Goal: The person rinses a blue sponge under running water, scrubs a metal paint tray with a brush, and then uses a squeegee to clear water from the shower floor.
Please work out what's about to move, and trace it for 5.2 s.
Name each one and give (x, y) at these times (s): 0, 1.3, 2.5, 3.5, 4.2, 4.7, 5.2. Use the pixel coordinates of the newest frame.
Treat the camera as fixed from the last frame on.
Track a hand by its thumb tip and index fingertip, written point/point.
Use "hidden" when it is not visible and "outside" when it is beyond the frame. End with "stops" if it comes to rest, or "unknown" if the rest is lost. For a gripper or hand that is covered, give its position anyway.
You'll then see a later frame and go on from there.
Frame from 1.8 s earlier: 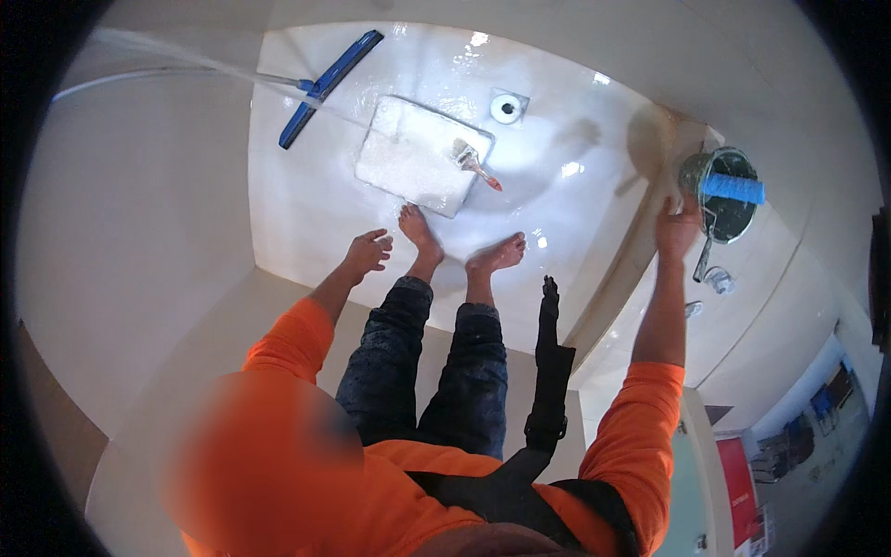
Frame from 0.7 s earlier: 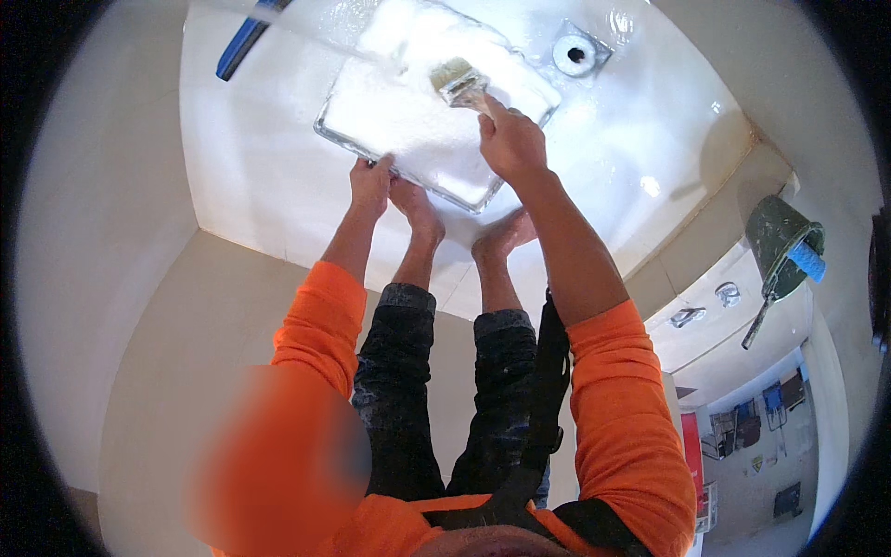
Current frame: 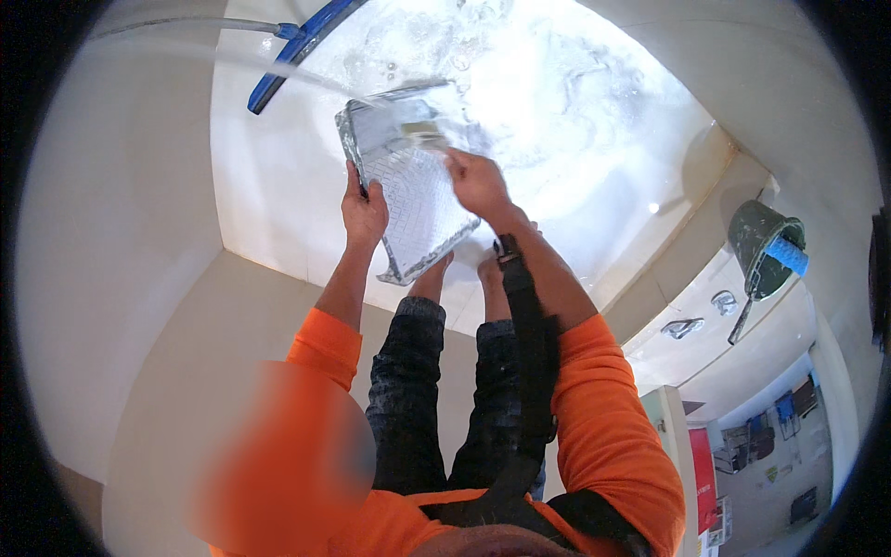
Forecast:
paint-stained tray: (415, 181) (435, 183) (381, 122) (349, 122) (385, 148) (401, 175) (407, 164)
paintbrush with orange handle: (432, 139) (401, 103) (406, 181) (411, 99) (398, 88) (433, 98) (440, 97)
left hand: (373, 184)/(350, 162) (382, 154)/(370, 127) (326, 130)/(338, 127) (330, 163)/(319, 150) (356, 171)/(350, 156) (365, 180)/(353, 161) (370, 176)/(356, 149)
right hand: (446, 160)/(443, 152) (435, 122)/(429, 119) (439, 214)/(432, 190) (425, 118)/(422, 120) (414, 115)/(414, 113) (443, 108)/(448, 112) (443, 111)/(450, 114)

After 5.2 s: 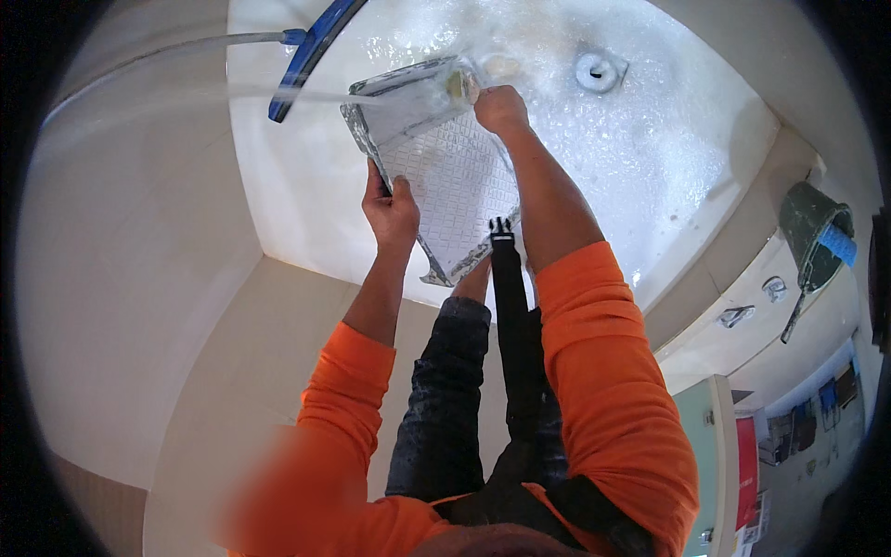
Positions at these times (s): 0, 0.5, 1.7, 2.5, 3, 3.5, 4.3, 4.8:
paint-stained tray: (434, 164) (430, 164) (437, 166) (566, 184) (670, 275) (700, 287) (617, 200) (568, 145)
paintbrush with orange handle: (464, 88) (373, 141) (521, 139) (792, 269) (770, 328) (716, 365) (687, 375) (686, 343)
left hand: (397, 180)/(380, 153) (391, 181)/(384, 158) (376, 150)/(380, 146) (461, 198)/(474, 189) (525, 201)/(516, 180) (581, 217)/(571, 187) (527, 165)/(522, 151) (506, 139)/(502, 137)
right hand: (469, 102)/(477, 105) (412, 144)/(407, 143) (519, 154)/(537, 156) (668, 237)/(654, 238) (687, 302)/(680, 303) (629, 318)/(632, 326) (628, 352)/(618, 348) (643, 329)/(636, 330)

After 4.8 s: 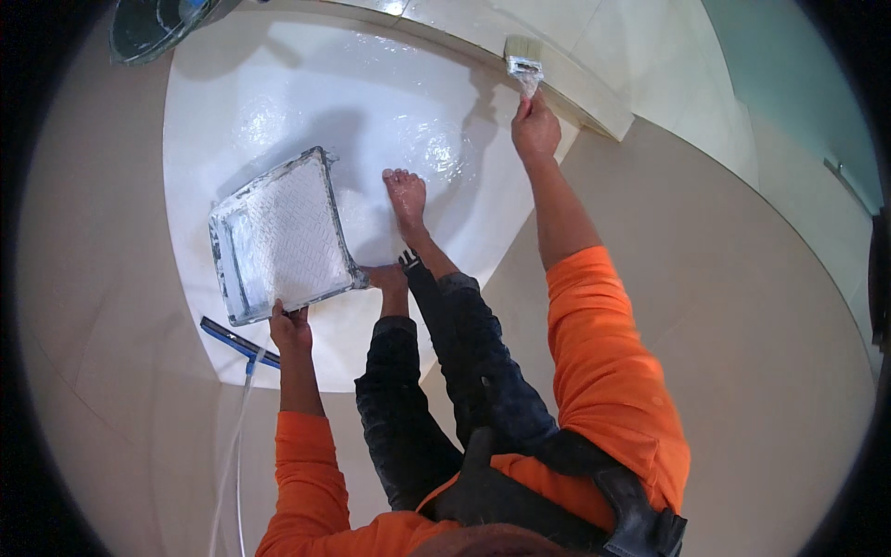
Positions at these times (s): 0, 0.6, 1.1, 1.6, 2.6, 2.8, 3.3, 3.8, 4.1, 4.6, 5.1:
paint-stained tray: (283, 237) (289, 226) (346, 171) (351, 142) (376, 159) stops
paintbrush with orange handle: (526, 70) (423, 122) (508, 207) (512, 176) (387, 173) stops
left hand: (277, 299)/(282, 289) (289, 288)/(286, 280) (335, 237)/(323, 221) (328, 208)/(313, 185) (327, 352)/(326, 344) (327, 401)/(326, 396) (344, 451)/(345, 440) (350, 469)/(350, 454) (366, 468)/(366, 455) (403, 465)/(406, 454) (369, 479)/(371, 466)
right hand: (533, 104)/(541, 107) (450, 146)/(458, 132) (476, 209)/(495, 213) (484, 158)/(499, 160) (462, 217)/(481, 197) (442, 254)/(453, 235) (477, 286)/(486, 264) (422, 367)/(434, 335) (218, 502)/(201, 484) outside/(211, 552) outside/(214, 554)

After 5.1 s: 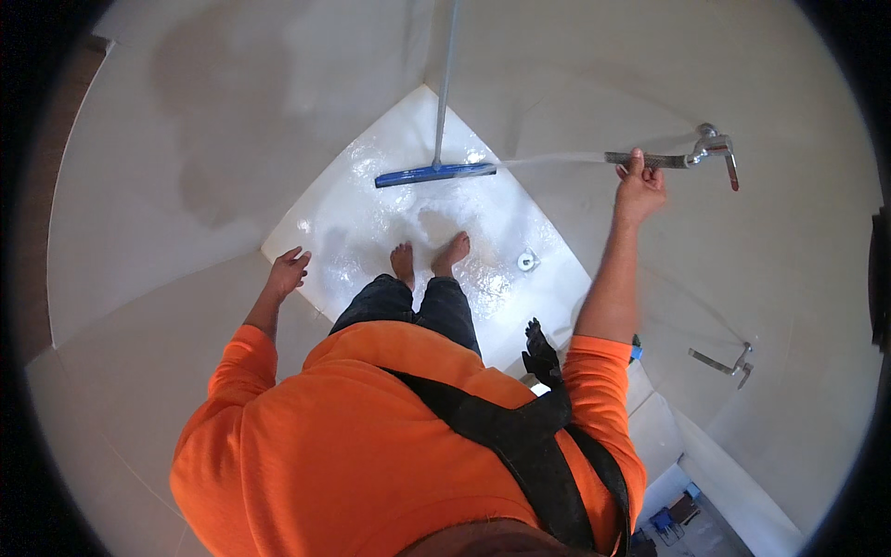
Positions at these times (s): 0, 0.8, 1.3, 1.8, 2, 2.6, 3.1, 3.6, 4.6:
blue long-handled squeegee: (447, 70) (447, 70) (481, 71) (580, 320) (573, 306) (552, 301) (594, 373) (510, 348) (592, 393)
left hand: (308, 254)/(300, 249) (475, 4)/outside (498, 96)/(493, 88) (548, 274)/(550, 264) (536, 260)/(530, 250) (512, 245)/(512, 240) (577, 356)/(586, 350) (487, 328)/(488, 319) (566, 373)/(579, 359)
right hand: (638, 152)/(638, 155) (609, 222)/(612, 219) (650, 255)/(673, 210) outside/(757, 539) (744, 530)/(746, 498) (675, 406)/(659, 413) (706, 506)/(692, 511) (655, 463)/(641, 471) (704, 518)/(690, 521)

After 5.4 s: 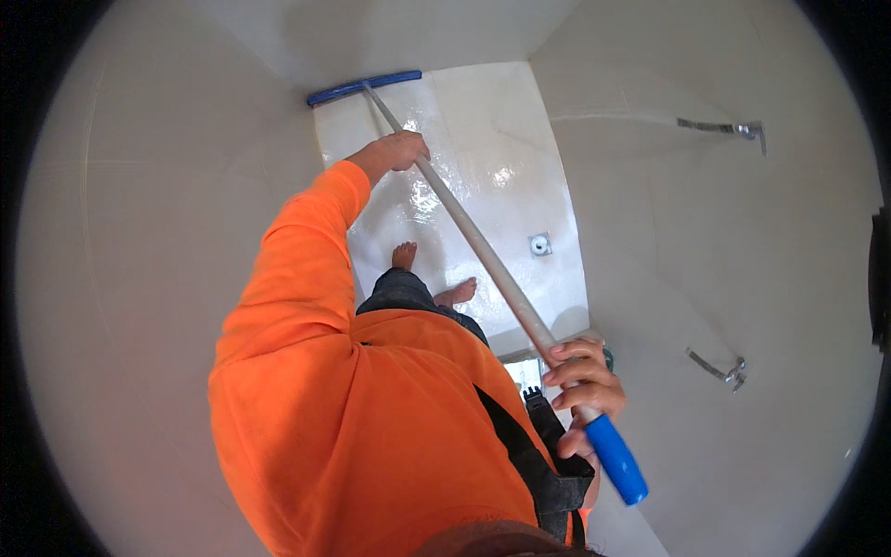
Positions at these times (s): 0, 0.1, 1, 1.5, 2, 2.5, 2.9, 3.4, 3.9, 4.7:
blue long-handled squeegee: (466, 227) (439, 226) (547, 314) (606, 334) (565, 293) (612, 346) (604, 262) (626, 339) (623, 360) (669, 293)
left hand: (407, 160)/(424, 160) (388, 157)/(405, 156) (493, 256)/(502, 246) (566, 283)/(586, 277) (498, 231)/(507, 217) (558, 288)/(578, 278) (541, 188)/(555, 183) (574, 304)/(587, 309) (576, 325)/(588, 330) (653, 305)/(671, 302)
right hand: (562, 457)/(560, 405) (502, 465)/(522, 409) (689, 546)/(700, 505) outside/(730, 527) (688, 428)/(668, 426) (706, 519)/(700, 501) (698, 407)/(683, 404) (726, 518)/(713, 519) outside (721, 399)/(706, 374)

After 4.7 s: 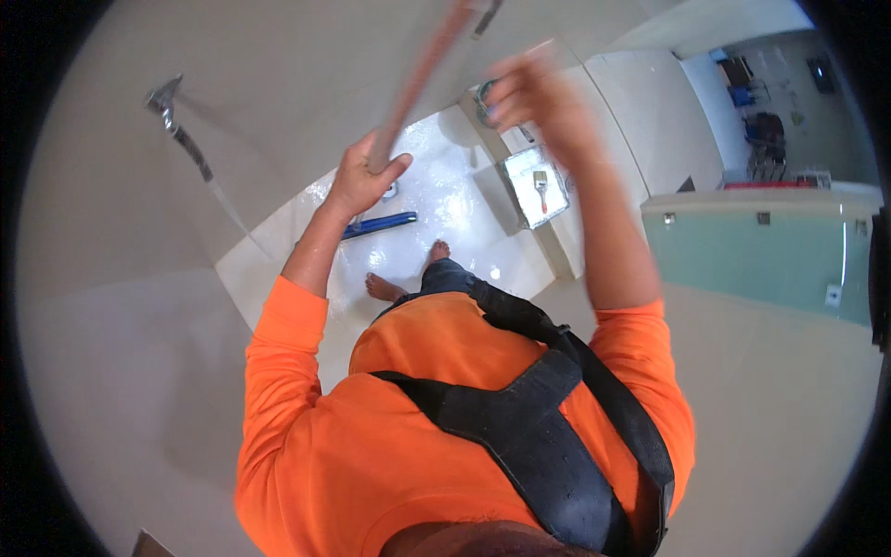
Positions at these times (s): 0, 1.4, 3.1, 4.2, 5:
blue long-handled squeegee: (387, 139) (484, 221) (335, 172) (316, 194) (307, 186)
left hand: (405, 166)/(398, 127) (565, 173)/(577, 175) (254, 119)/(288, 113) (243, 203)/(247, 185) (225, 211)/(226, 190)
right hand: (534, 66)/(492, 86) (503, 279)/(500, 279) (403, 189)/(405, 188) (404, 173)/(422, 179) (389, 158)/(408, 162)

